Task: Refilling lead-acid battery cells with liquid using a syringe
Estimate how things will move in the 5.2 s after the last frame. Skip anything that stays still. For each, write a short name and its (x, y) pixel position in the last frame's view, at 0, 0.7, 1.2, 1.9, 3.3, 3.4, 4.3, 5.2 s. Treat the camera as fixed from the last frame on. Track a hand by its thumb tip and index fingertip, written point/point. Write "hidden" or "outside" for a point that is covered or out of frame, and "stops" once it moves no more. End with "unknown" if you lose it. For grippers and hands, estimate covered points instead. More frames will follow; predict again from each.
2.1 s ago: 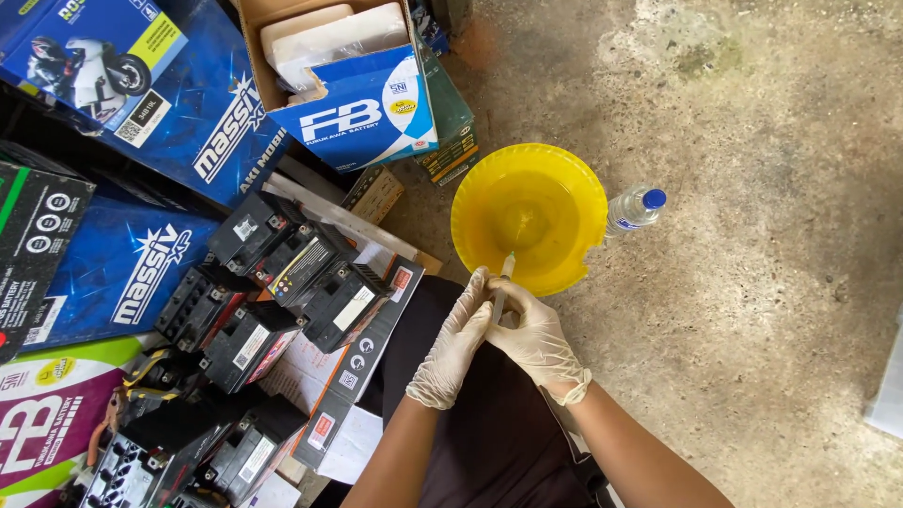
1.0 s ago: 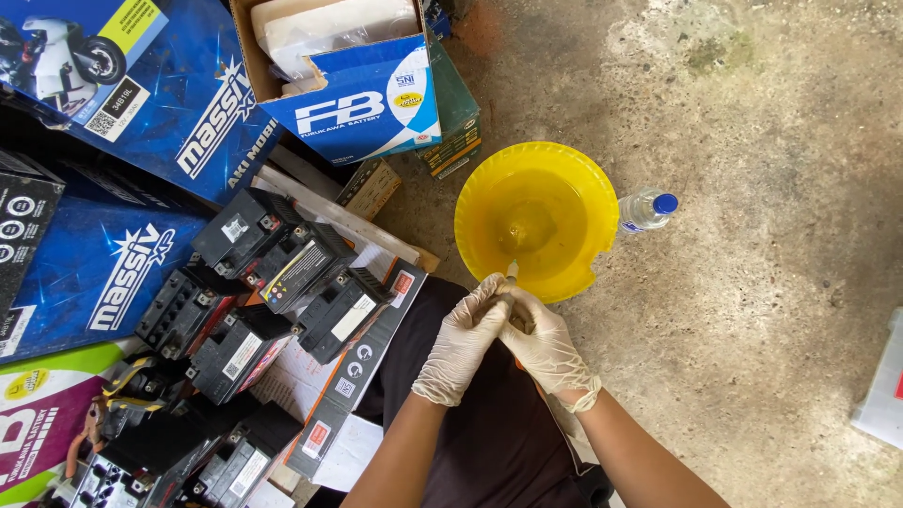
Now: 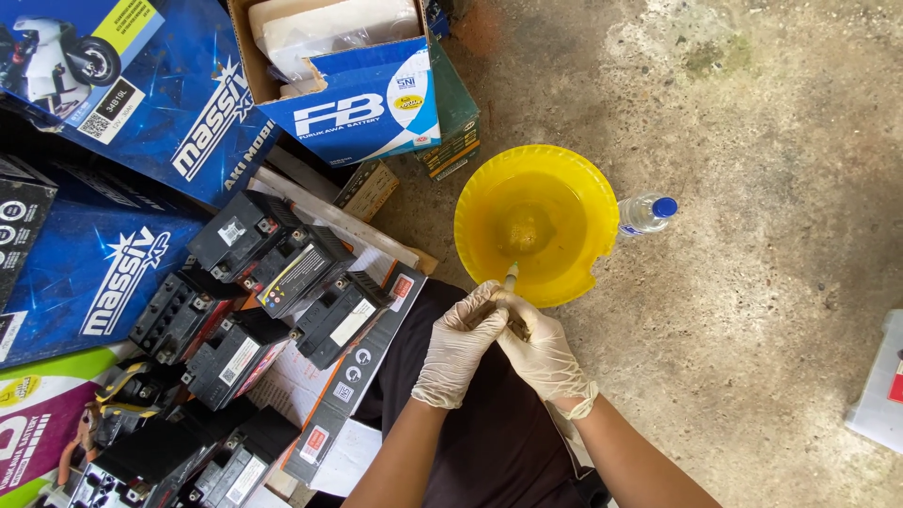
large clear plastic syringe with needle: (508, 294) (484, 308) outside outside outside outside outside outside
left hand: (507, 311)/(494, 285) (464, 322)/(469, 298) outside outside outside outside outside outside
right hand: (493, 313)/(492, 294) (469, 343)/(467, 314) outside/(138, 499) outside outside outside outside outside

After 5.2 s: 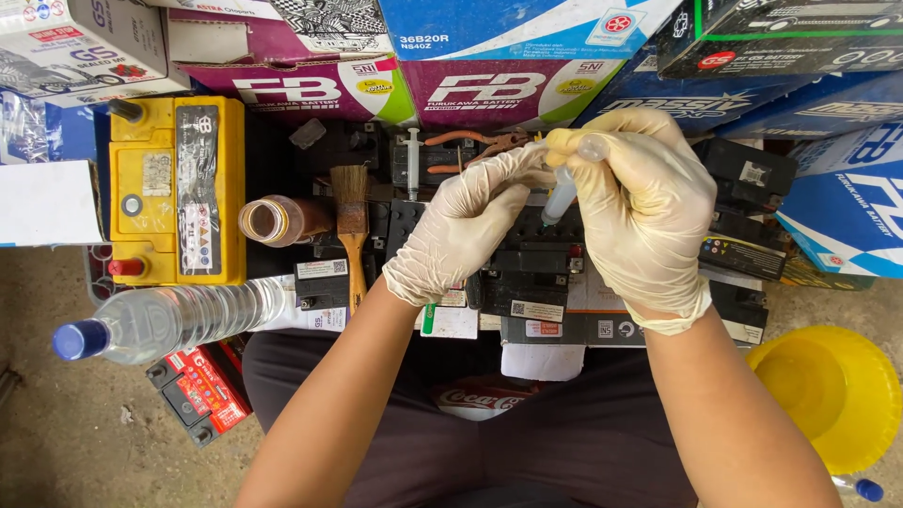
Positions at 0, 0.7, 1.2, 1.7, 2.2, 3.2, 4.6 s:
large clear plastic syringe with needle: (567, 185) (597, 198) (598, 215) (599, 203) (605, 197) (683, 265) (292, 311)
left hand: (524, 188)/(548, 150) (507, 199)/(539, 172) (507, 201)/(541, 177) (591, 227)/(605, 199) (592, 228)/(618, 189) (563, 340)/(574, 296) (270, 267)/(304, 273)
right hand: (577, 143)/(555, 142) (640, 166)/(618, 161) (646, 194)/(621, 178) (630, 182)/(610, 175) (629, 176)/(626, 159) (840, 296)/(800, 248) (316, 375)/(311, 321)

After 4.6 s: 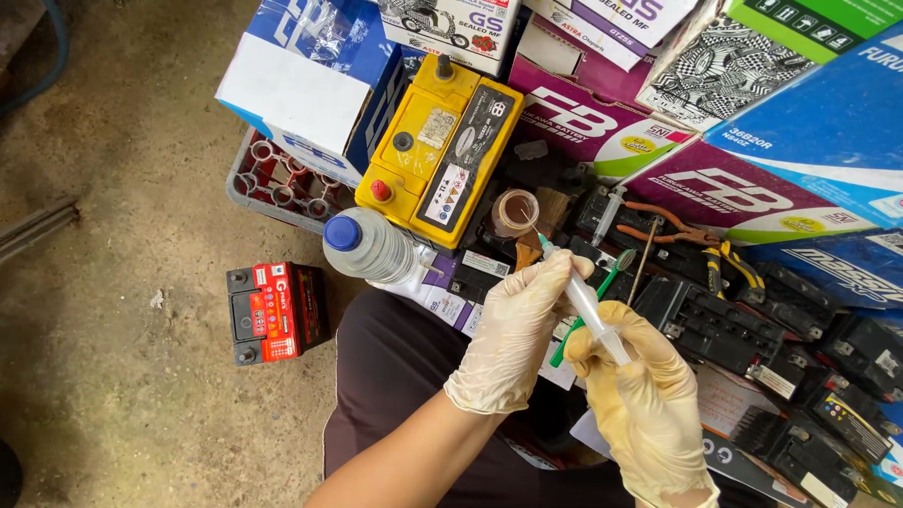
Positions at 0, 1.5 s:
large clear plastic syringe with needle: (584, 301) (825, 418)
left hand: (565, 254)/(592, 272) (804, 408)/(812, 436)
right hand: (631, 369)/(600, 317) (872, 477)/outside

